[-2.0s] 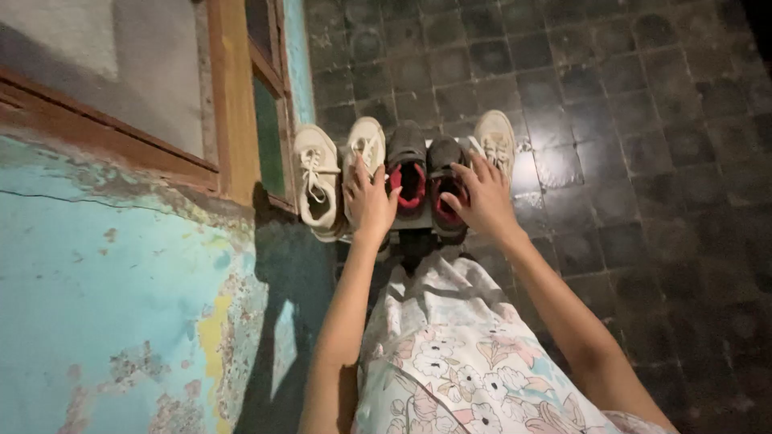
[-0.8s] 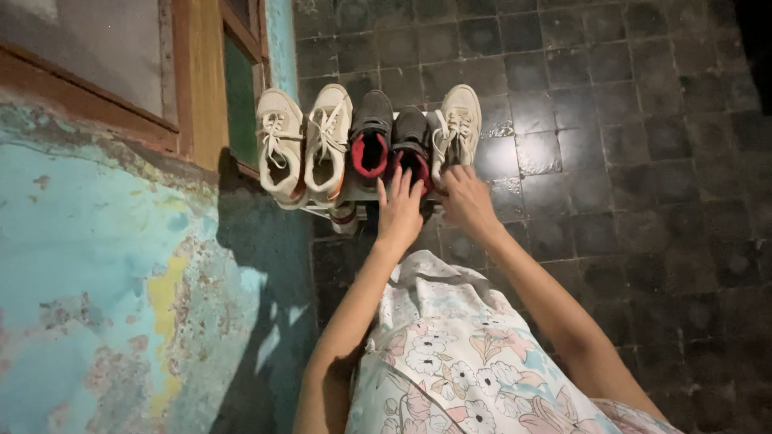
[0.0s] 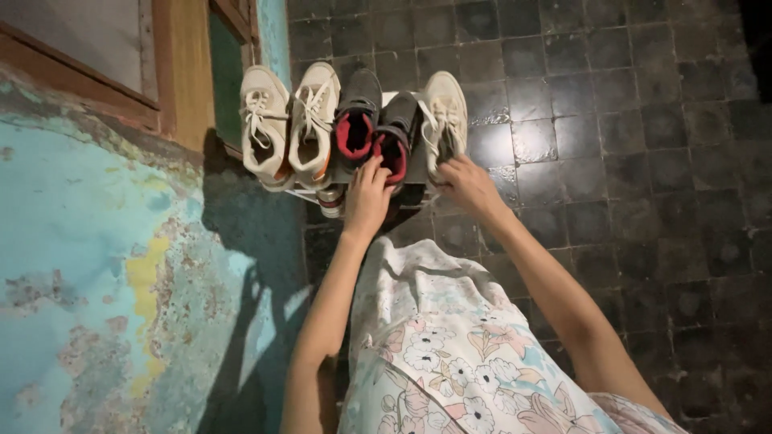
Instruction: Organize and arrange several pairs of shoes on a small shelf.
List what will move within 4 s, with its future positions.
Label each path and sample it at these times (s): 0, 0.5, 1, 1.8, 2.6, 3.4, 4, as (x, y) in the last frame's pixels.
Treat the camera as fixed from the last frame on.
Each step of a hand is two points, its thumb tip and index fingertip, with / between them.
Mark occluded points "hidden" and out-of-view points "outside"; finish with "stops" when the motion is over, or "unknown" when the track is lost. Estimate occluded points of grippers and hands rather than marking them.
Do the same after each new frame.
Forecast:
gray shoe with red lining: (394, 140) (375, 131) stops
cream sneaker with dark red heel: (444, 124) (460, 182) (472, 222) (437, 223) (428, 226) (403, 186) (405, 185)
black velcro shoe: hidden hidden hidden hidden (388, 231) (350, 247) (377, 247)
left hand: (392, 188)/(388, 172) (404, 217)/(405, 203) (404, 215)/(413, 203) (416, 204)/(417, 199) (386, 258)/(390, 248) (357, 284)/(362, 276) (381, 286)/(387, 279)
right hand: (443, 189)/(445, 177) (456, 246)/(461, 231) (472, 294)/(472, 277) (452, 285)/(449, 269) (448, 284)/(443, 266) (403, 212)/(403, 205) (397, 192)/(404, 181)

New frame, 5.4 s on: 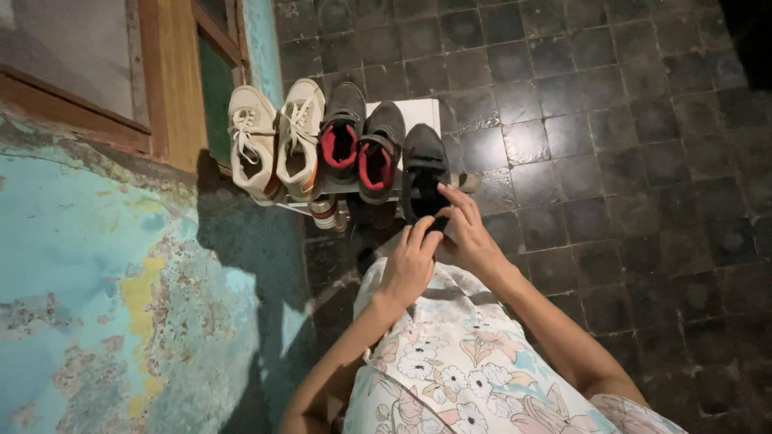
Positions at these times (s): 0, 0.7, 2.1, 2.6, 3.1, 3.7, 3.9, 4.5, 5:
gray shoe with red lining: (380, 152) (380, 152) (380, 152) (380, 152) (380, 152) (379, 143) (379, 144) (372, 202) (360, 216)
black velcro shoe: (426, 178) (426, 142) (413, 121) stops
black velcro shoe: (375, 216) hidden hidden (372, 214) (382, 236) (410, 256) (420, 246) (409, 161) (391, 128)
left hand: (430, 252)/(439, 235) (428, 210)/(436, 194) (359, 193)/(364, 183) (351, 195)/(357, 184) (372, 199)/(382, 177) (386, 196)/(390, 175) (386, 196)/(387, 178) (366, 238)/(379, 224) (376, 262)/(376, 244)
right hand: (442, 238)/(441, 212) (437, 197)/(438, 172) (379, 216)/(379, 192) (385, 212)/(382, 199) (396, 263)/(395, 248) (439, 305)/(427, 277) (452, 301)/(442, 270) (440, 220)/(439, 202) (413, 180)/(408, 164)

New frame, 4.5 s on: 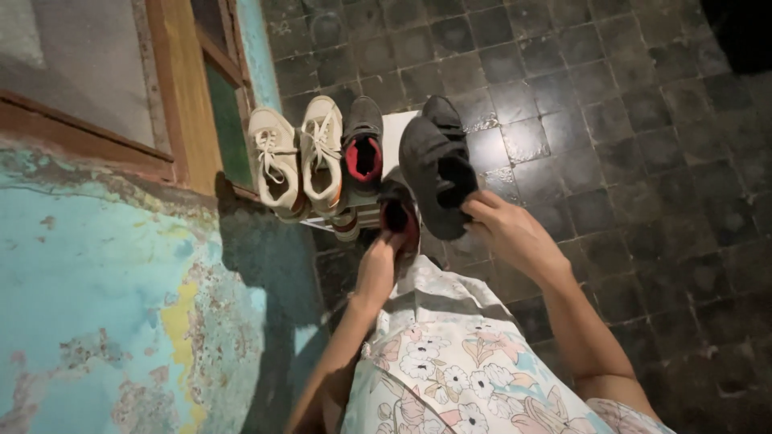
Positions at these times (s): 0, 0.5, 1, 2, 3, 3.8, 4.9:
gray shoe with red lining: (399, 217) (392, 232) (389, 233) (386, 237) (342, 243) (333, 240) (322, 242)
black velcro shoe: (437, 176) (410, 144) (410, 142) (409, 139) (394, 135) stops
left hand: (392, 250)/(403, 236) (404, 274)/(404, 256) (404, 275)/(403, 257) (402, 279)/(400, 261) (368, 283)/(366, 263) (358, 281)/(358, 260) (350, 281)/(348, 261)
right hand: (469, 229)/(465, 212) (434, 191)/(428, 176) (431, 189)/(429, 177) (422, 188)/(418, 173) (381, 177)/(380, 165) (383, 189)/(380, 180) (384, 196)/(383, 179)

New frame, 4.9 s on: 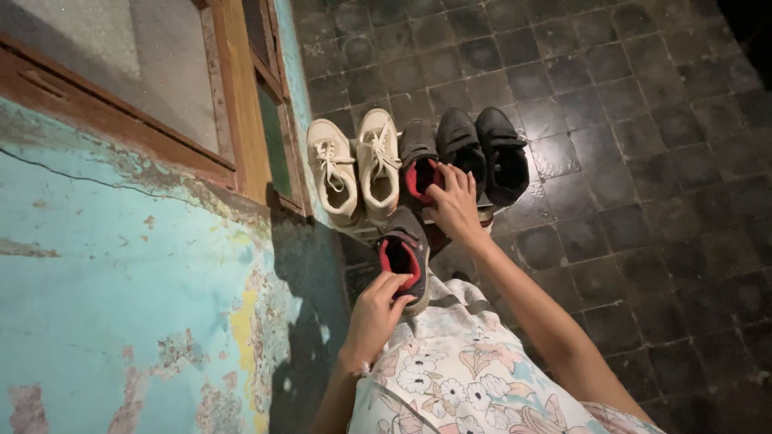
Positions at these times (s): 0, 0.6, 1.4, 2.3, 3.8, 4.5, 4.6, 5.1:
gray shoe with red lining: (420, 164) (425, 158) (442, 184) (492, 223) (486, 235) (450, 271) (447, 270) (439, 259)
gray shoe with red lining: (403, 258) (408, 257) (434, 281) (435, 240) hidden (451, 220) stops
left hand: (412, 296)/(409, 277) (415, 300)/(411, 280) (438, 313)/(431, 295) (436, 255)/(436, 241) (428, 221)/(429, 206) (388, 246)/(387, 222) (391, 242)/(392, 219) (394, 233)/(396, 218)
right hand: (430, 211)/(430, 195) (432, 193)/(441, 177) (464, 220)/(474, 206) (517, 266)/(524, 250) (509, 283)/(522, 268) (476, 301)/(483, 289) (470, 301)/(476, 289) (455, 286)/(461, 275)

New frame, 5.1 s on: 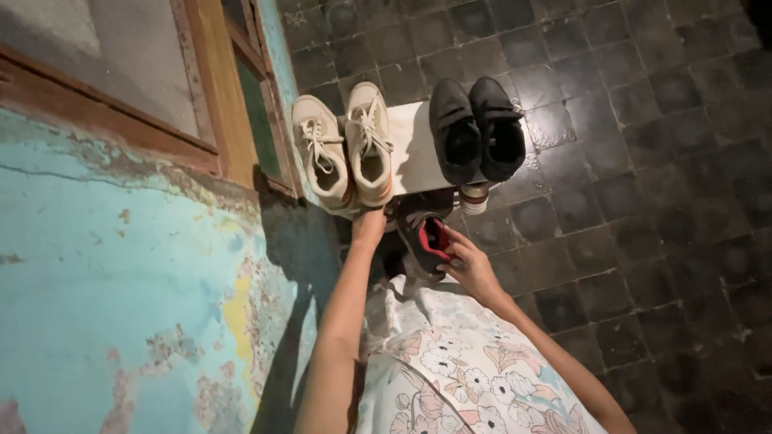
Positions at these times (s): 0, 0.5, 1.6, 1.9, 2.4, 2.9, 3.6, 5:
gray shoe with red lining: (423, 239) (419, 226) (409, 230) (417, 240) (412, 234) (403, 215) stops
cream sneaker with dark red heel: (378, 219) (376, 222) hidden hidden hidden (348, 222) (348, 222) (359, 231)
left hand: (382, 213)/(384, 198) (373, 216)/(370, 211) (383, 231)/(380, 217) (376, 212)/(371, 190) (377, 202)/(374, 177) (374, 301)/(385, 281) (373, 186)/(370, 161) (378, 195)/(375, 178)
right hand: (440, 266)/(447, 254) (435, 245)/(432, 226) (426, 252)/(430, 242) (438, 273)/(444, 263) (429, 262)/(435, 254) (411, 223)/(411, 209) (413, 224)/(410, 204) (367, 231)/(363, 223)

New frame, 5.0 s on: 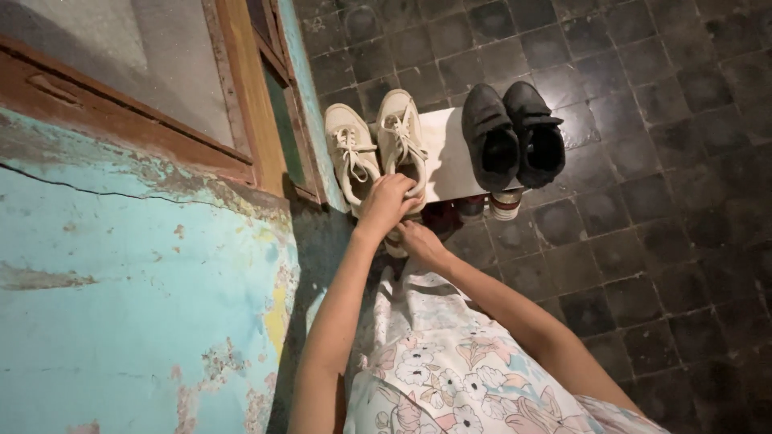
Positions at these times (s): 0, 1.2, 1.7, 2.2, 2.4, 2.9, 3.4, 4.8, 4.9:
white sneaker with orange trim: (353, 156) (353, 156) (353, 156) (353, 156) (353, 156) (353, 156) (359, 150) (382, 233) (385, 241)
cream sneaker with dark red heel: (398, 239) (470, 187) (460, 149) (452, 146) stops
left hand: (417, 202)/(413, 185) (412, 201)/(410, 185) (418, 201)/(411, 187) (421, 199)/(410, 186) (419, 200)/(410, 188) (400, 202)/(387, 173) (375, 197)/(372, 172) (400, 278)/(390, 264) (405, 286)/(394, 271)
right hand: (399, 238)/(394, 229) (492, 242)/(490, 222) (469, 197)/(468, 185) (463, 200)/(461, 191) (470, 201)/(455, 181) (481, 222)/(473, 199) (462, 224)/(451, 201) (424, 199)/(413, 192) (423, 199)/(414, 192)

